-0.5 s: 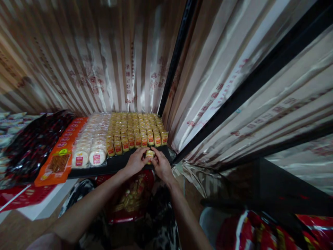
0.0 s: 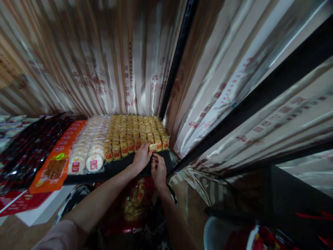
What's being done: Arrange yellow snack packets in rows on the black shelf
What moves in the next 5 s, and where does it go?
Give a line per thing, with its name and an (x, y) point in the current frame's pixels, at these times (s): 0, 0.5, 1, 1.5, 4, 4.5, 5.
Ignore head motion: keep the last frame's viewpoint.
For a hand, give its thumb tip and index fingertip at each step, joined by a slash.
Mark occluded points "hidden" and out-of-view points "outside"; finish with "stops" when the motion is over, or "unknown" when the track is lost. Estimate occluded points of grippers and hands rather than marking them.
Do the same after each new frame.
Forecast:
left hand: (151, 150)/(152, 144) (151, 148)/(152, 140) (147, 159)/(152, 150) (148, 160)/(153, 150) (134, 195)/(137, 194) unknown
right hand: (155, 161)/(153, 154) (154, 160)/(152, 150) (152, 160)/(152, 149) (159, 157)/(158, 148) (129, 200)/(129, 195) (132, 195)/(128, 188) unknown

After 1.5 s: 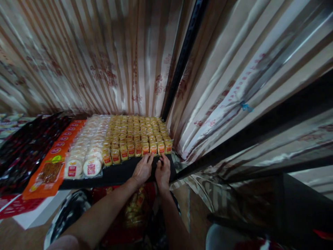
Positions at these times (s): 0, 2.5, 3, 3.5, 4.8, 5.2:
yellow snack packet with red label: hidden hidden hidden hidden (151, 164) (165, 152)
left hand: (149, 165)/(155, 155) (133, 200)/(137, 199) unknown
right hand: (160, 162)/(160, 153) (128, 205)/(128, 200) (131, 201)/(127, 193) unknown

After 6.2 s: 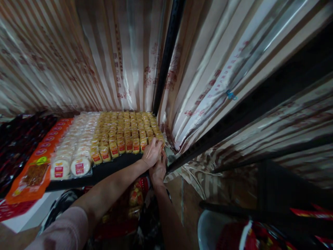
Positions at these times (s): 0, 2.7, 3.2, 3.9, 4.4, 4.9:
yellow snack packet with red label: hidden hidden hidden (123, 204) (119, 194) (125, 187)

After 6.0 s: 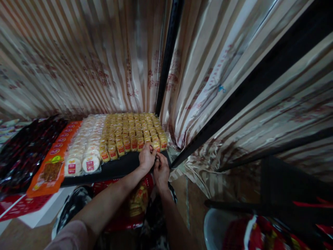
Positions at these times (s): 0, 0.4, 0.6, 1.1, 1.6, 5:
left hand: (155, 150)/(153, 146) (155, 148)/(153, 142) (156, 150)/(153, 142) (154, 152)/(157, 146) (154, 154)/(157, 147) (128, 194)/(129, 191)

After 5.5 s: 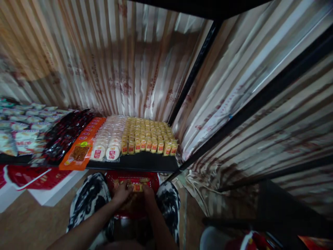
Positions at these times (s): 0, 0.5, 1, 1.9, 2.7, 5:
yellow snack packet with red label: (136, 187) (143, 182) (154, 166) (162, 150) stops
left hand: (132, 186)/(131, 183) (141, 182)/(143, 174) (154, 164)/(155, 157) (161, 150)/(163, 144) (162, 150)/(159, 144) unknown

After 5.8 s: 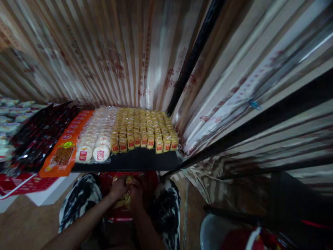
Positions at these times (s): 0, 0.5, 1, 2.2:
yellow snack packet with red label: (129, 181) (136, 177) (166, 155) (176, 148)
left hand: (127, 184)/(128, 178) (135, 183)/(135, 179) (165, 159)/(165, 155) (176, 151)/(176, 149)

